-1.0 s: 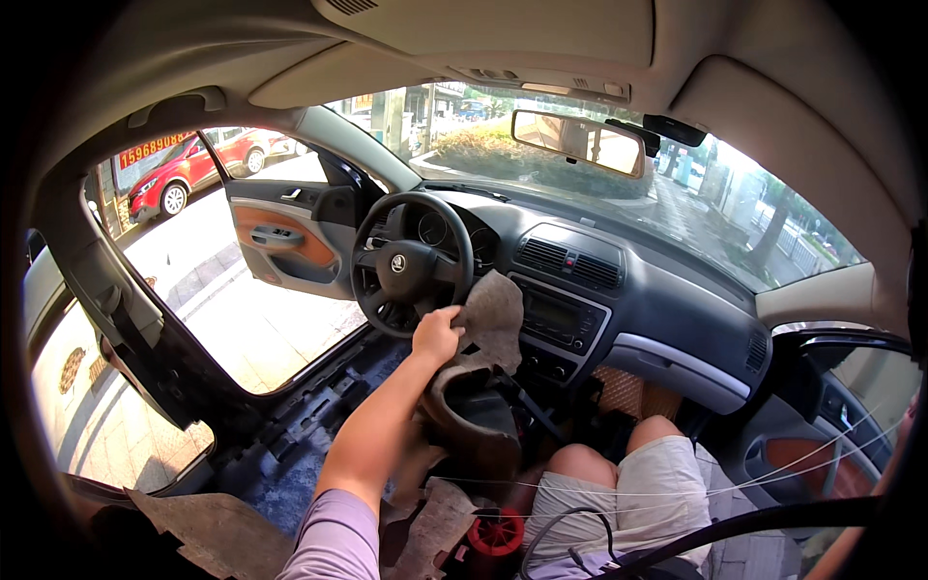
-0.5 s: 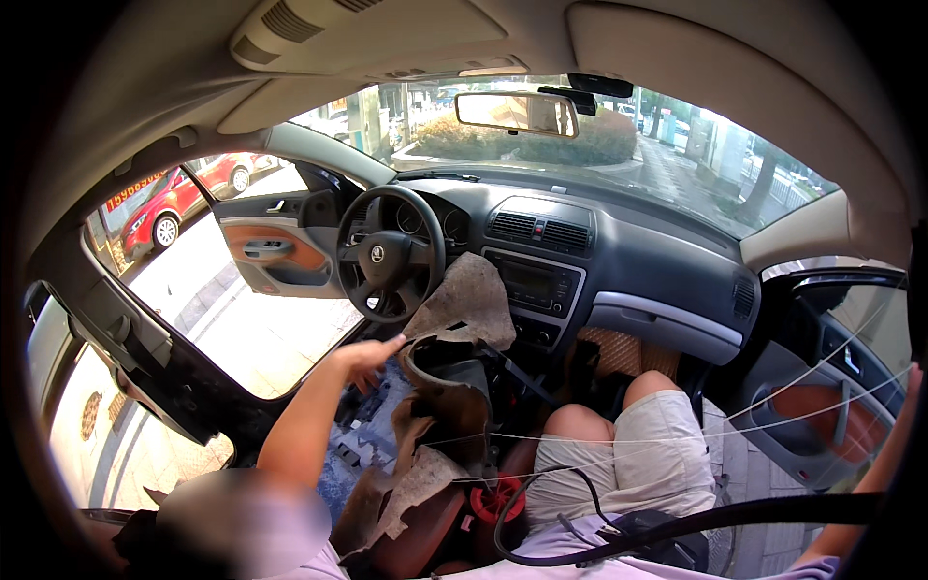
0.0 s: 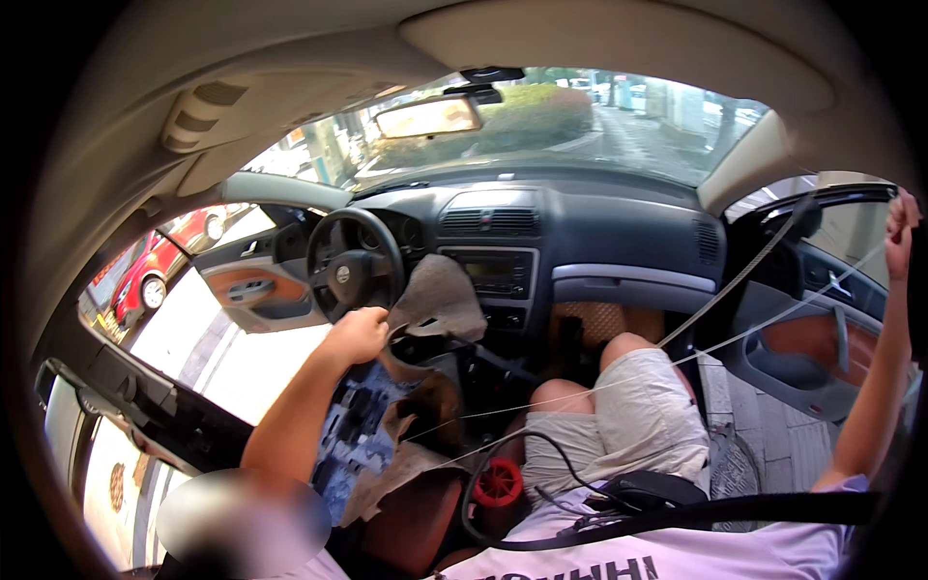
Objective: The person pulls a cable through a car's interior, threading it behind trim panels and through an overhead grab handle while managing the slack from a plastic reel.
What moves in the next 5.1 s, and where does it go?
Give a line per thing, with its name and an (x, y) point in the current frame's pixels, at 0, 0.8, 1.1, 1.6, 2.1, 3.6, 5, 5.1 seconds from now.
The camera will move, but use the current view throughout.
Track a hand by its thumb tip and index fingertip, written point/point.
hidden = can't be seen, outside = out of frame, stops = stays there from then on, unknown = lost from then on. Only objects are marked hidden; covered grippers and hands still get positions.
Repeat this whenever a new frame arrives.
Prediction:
thin white cable: (754, 331) (813, 283) (802, 316) (886, 362) (872, 422) hidden (760, 379) (754, 378)
left hand: (386, 323)/(382, 318) (439, 465)/(465, 416) (431, 482)/(453, 427) (401, 500)/(420, 467) (442, 420)/(446, 423) unknown

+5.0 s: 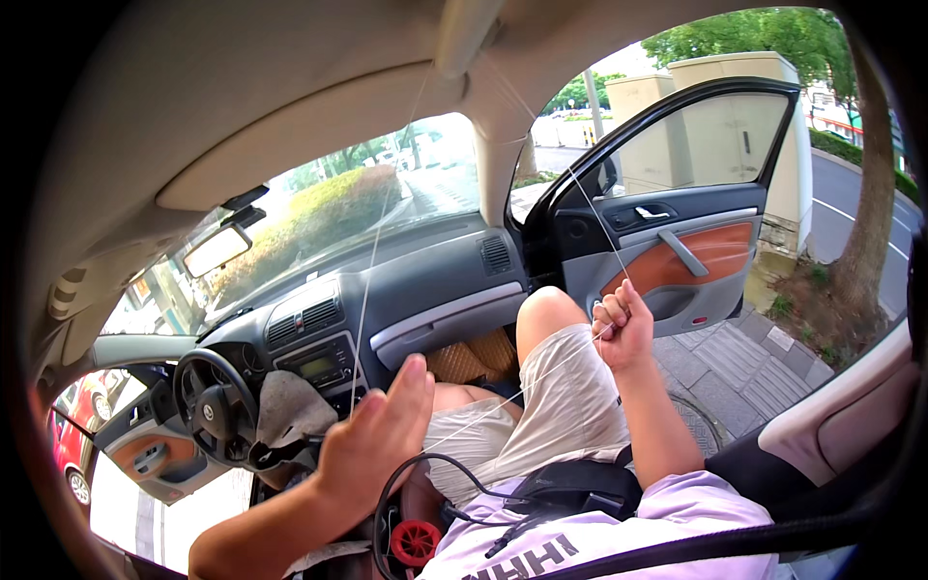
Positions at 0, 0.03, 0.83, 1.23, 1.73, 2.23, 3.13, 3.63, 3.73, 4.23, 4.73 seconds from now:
thin white cable: (599, 333) (593, 336) (541, 341) (491, 374) (471, 365) (435, 358) (448, 366) (452, 379) (451, 376) (451, 383) (453, 376)
left hand: (405, 411)/(420, 372) (411, 428)/(420, 390) (432, 417)/(448, 404) (444, 337)/(469, 328) (460, 329)/(468, 364) (404, 323)/(416, 358) (421, 330)/(431, 365) (420, 329)/(430, 364) (418, 330)/(428, 365) (426, 338)/(435, 374) (439, 346)/(451, 381)
right hand: (628, 277)/(630, 310) (621, 280)/(624, 312) (561, 284)/(571, 309) (519, 321)/(522, 340) (490, 383)/(485, 383) (615, 316)/(596, 317) (471, 394)/(464, 373) (468, 416)/(462, 399) (468, 408)/(465, 388) (458, 389)/(462, 389) (460, 379)/(458, 385)

